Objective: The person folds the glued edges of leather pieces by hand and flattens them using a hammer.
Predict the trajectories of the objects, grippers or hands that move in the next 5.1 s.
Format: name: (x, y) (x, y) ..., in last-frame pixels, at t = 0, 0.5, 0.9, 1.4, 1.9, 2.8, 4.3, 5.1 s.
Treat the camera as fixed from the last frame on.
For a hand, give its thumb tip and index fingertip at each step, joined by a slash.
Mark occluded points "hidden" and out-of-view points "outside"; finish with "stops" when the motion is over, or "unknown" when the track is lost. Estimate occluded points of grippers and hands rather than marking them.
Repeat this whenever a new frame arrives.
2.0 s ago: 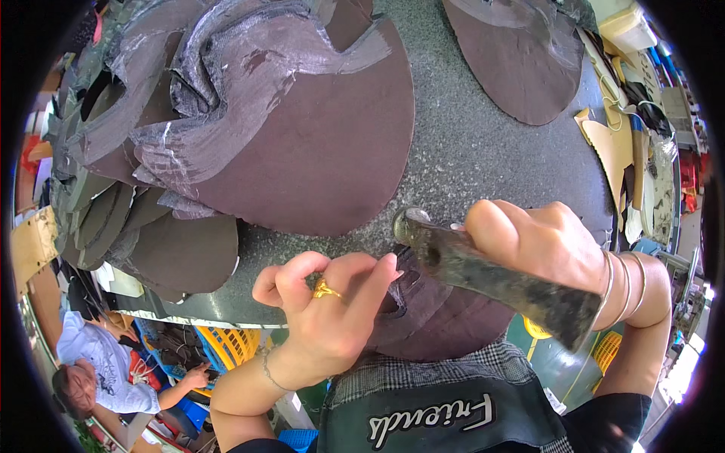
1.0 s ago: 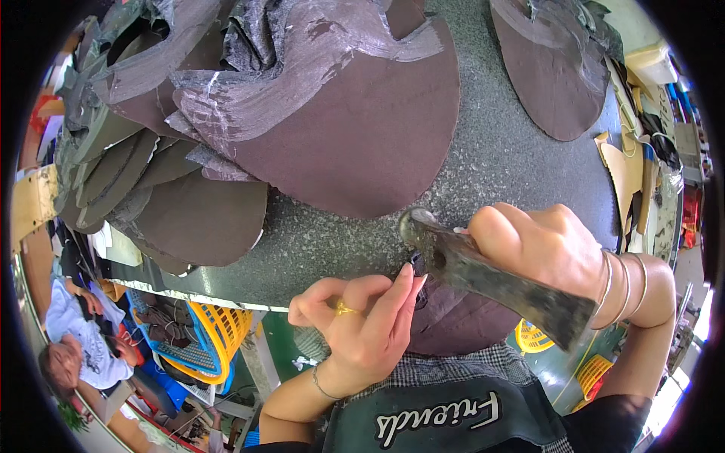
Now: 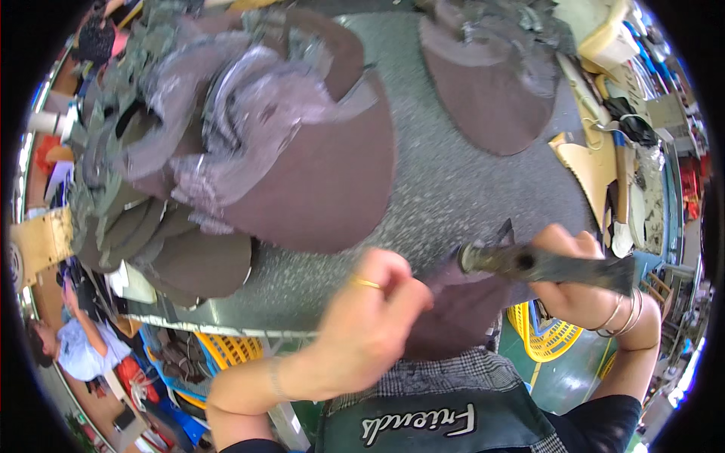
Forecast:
metal hammer: (544, 266) (546, 36) (530, 40) (532, 42) (599, 73) (508, 310) hidden (464, 305)
brown leather piece with glued edge: (453, 308) (331, 162) stops
brown leather piece with glued edge: (491, 82) (491, 70) (529, 130) (490, 256) (486, 275) (433, 323) (430, 324) (425, 333)
left hand: (399, 293)/(400, 283) (504, 134)/(525, 89) (499, 195)/(538, 156) (514, 186)/(531, 161) (505, 209)/(512, 171) (405, 284)/(414, 267) (392, 301)/(400, 280) (387, 309)/(392, 291)
right hand: (528, 272)/(534, 260) (546, 49)/(554, 42) (526, 60)/(537, 54) (525, 60)/(538, 59) (571, 86)/(574, 67) (495, 314)/(511, 295) unknown

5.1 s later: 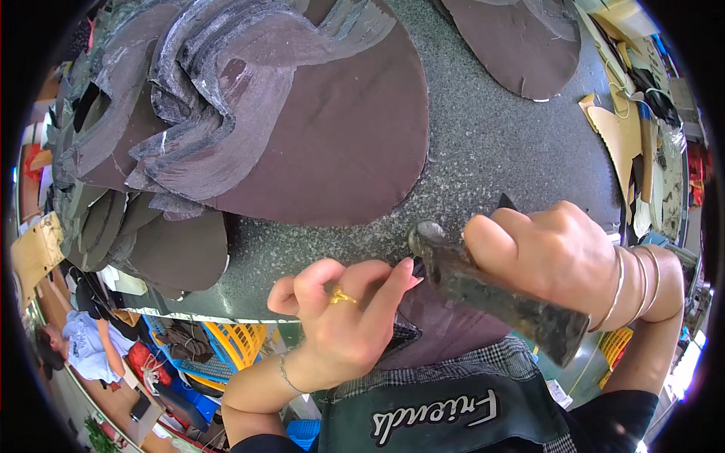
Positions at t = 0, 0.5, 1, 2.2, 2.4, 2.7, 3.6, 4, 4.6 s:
metal hammer: (487, 292) (522, 264) (499, 263) (484, 266) (507, 266) (498, 262) (456, 300) (527, 241) (639, 110)
brown leather piece with glued edge: (439, 323) (448, 300) (447, 305) (440, 312) (441, 301) (449, 304) (437, 330) (461, 298) (313, 93)
left hand: (394, 290)/(399, 271) (393, 251)/(410, 225) (391, 271)/(403, 252) (380, 278)/(378, 270) (384, 252)/(374, 231) (399, 268)/(393, 249) (401, 298)/(404, 290) (420, 279)/(403, 261) (388, 40)/outside
right hand: (479, 270)/(498, 243) (517, 262)/(523, 231) (492, 260)/(510, 234) (483, 264)/(485, 240) (497, 266)/(493, 232) (482, 264)/(493, 226) (446, 262)/(468, 238) (523, 260)/(528, 240) (619, 113)/(619, 88)

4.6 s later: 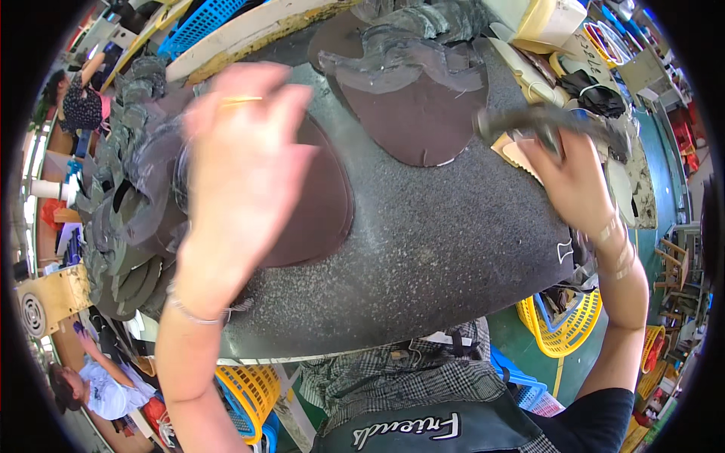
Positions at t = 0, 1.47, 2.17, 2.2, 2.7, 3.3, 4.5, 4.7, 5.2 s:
metal hammer: (546, 127) (408, 20) (452, 348) (452, 348) (453, 352) (451, 355) (424, 319) (426, 320) (416, 320)
brown leather piece with glued edge: (413, 104) (399, 369) (390, 347) (390, 347) (385, 350) (383, 348) (391, 349) stops
left hand: (305, 162)/(316, 103) (352, 322)/(340, 308) (355, 324)/(345, 316) (355, 324)/(346, 316) (355, 334)/(351, 317) (362, 312)/(350, 260) (349, 316)/(355, 298) (349, 316)/(350, 296) (343, 322)/(352, 307)
right hand: (523, 142)/(522, 116) (408, 46)/(413, 29) (444, 343)/(450, 326) (444, 341)/(449, 325) (440, 339)/(446, 327) (440, 339)/(451, 330) (414, 319)/(419, 298) (413, 319)/(425, 297) (401, 314)/(411, 293)

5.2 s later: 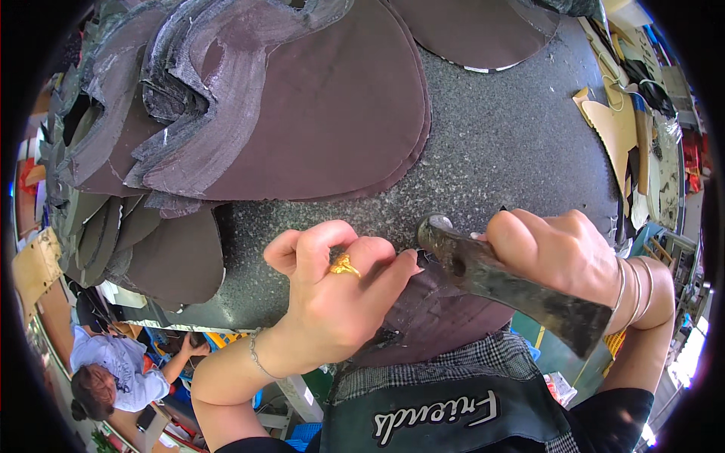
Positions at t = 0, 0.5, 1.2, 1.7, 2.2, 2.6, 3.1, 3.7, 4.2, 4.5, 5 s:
metal hammer: (501, 283) (488, 292) (462, 306) (503, 261) (502, 234) (465, 267) (441, 271) (425, 303) (455, 274) (550, 234) outside
brown leather piece with glued edge: (436, 317) (432, 319) (419, 328) (424, 302) (428, 293) (421, 306) (416, 312) (409, 333) (435, 312) (456, 304) hidden
brown leather piece with glued edge: (479, 27) (479, 27) (479, 27) (479, 27) (479, 27) (479, 27) (479, 27) (479, 27) (479, 27) (479, 27) outside
left hand: (386, 278)/(406, 259) (389, 285)/(392, 264) (361, 312)/(377, 286) (364, 265)/(369, 240) (359, 271)/(367, 252) (362, 279)/(359, 260) (365, 290)/(353, 271) (360, 295)/(363, 282) (390, 310)/(396, 303) (418, 266)/(404, 269) (495, 68)/(499, 34)
right hand: (476, 273)/(500, 248) (474, 268)/(491, 247) (457, 280)/(472, 260) (495, 268)/(494, 239) (504, 248)/(503, 224) (450, 257)/(465, 235) (431, 263)/(451, 236) (429, 270)/(436, 251) (458, 273)/(460, 242) (541, 243)/(547, 225) outside

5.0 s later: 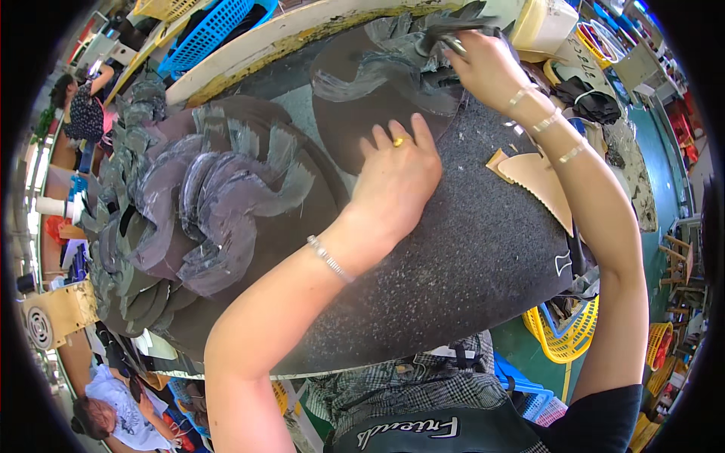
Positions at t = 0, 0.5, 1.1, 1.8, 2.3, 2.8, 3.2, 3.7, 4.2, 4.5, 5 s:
metal hammer: (453, 36) (468, 55) (492, 194) (456, 384) (459, 381) (454, 346) (454, 342) (429, 326) (433, 323) (420, 329) (414, 334)
brown leather piece with glued edge: (383, 104) (443, 267) (449, 329) (419, 340) (406, 340) (397, 352) (392, 348) (395, 351) (395, 353) (392, 358) (389, 361)
left hand: (409, 168)/(405, 138) (448, 221)/(445, 168) (422, 334)/(436, 287) (382, 335)/(389, 299) (366, 298)/(353, 259) (373, 309)/(375, 294) (364, 308)/(368, 300) (362, 325)/(372, 308) (363, 331)/(366, 312) (364, 334)/(360, 319) (360, 336)/(359, 322)
right hand: (454, 56)/(455, 43) (438, 64)/(453, 65) (448, 255)/(469, 228) (465, 373)/(470, 365) (460, 371)/(468, 360) (442, 340)/(458, 327) (443, 339)/(457, 323) (420, 323)/(435, 301) (417, 317)/(430, 298) (412, 317)/(416, 300) (408, 316)/(412, 301)

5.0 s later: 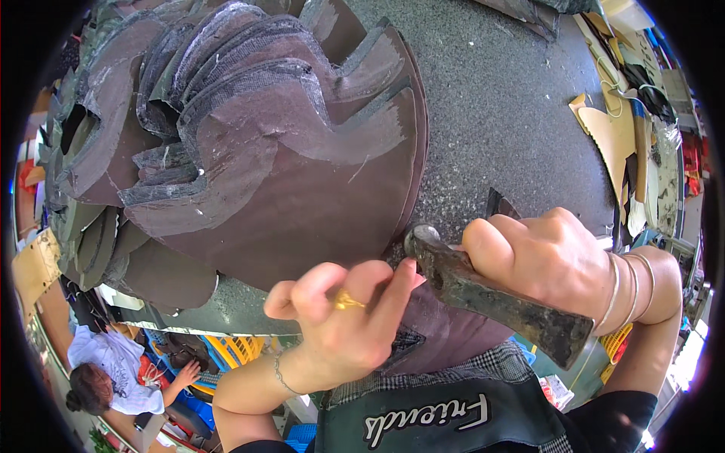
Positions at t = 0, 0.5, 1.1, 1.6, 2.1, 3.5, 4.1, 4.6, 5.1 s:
metal hammer: (485, 297) (479, 299) (552, 241) (523, 263) (492, 276) (450, 320) (639, 242) (649, 85) (623, 42)
brown leather piece with glued edge: (439, 328) (441, 332) (466, 295) (460, 307) (447, 315) (429, 345) (493, 310) (156, 20) (347, 4)
stack of glued brown leather pieces: (532, 14) (532, 14) (532, 14) (532, 14) (532, 14) (532, 14) (532, 14) (532, 14) outside
left hand: (393, 287)/(398, 269) (386, 296)/(398, 279) (404, 269)/(419, 244) (398, 272)/(410, 250) (399, 282)/(396, 264) (392, 298)/(399, 293) (391, 243)/(418, 225) (275, 63)/(307, 8) (560, 60)/(562, 48)
right hand: (474, 270)/(491, 251) (475, 279)/(483, 251) (535, 252)/(535, 229) (508, 262)/(504, 216) (484, 276)/(490, 243) (459, 284)/(462, 265) (603, 252)/(615, 238) (620, 69)/(616, 72) (593, 18)/(587, 14)

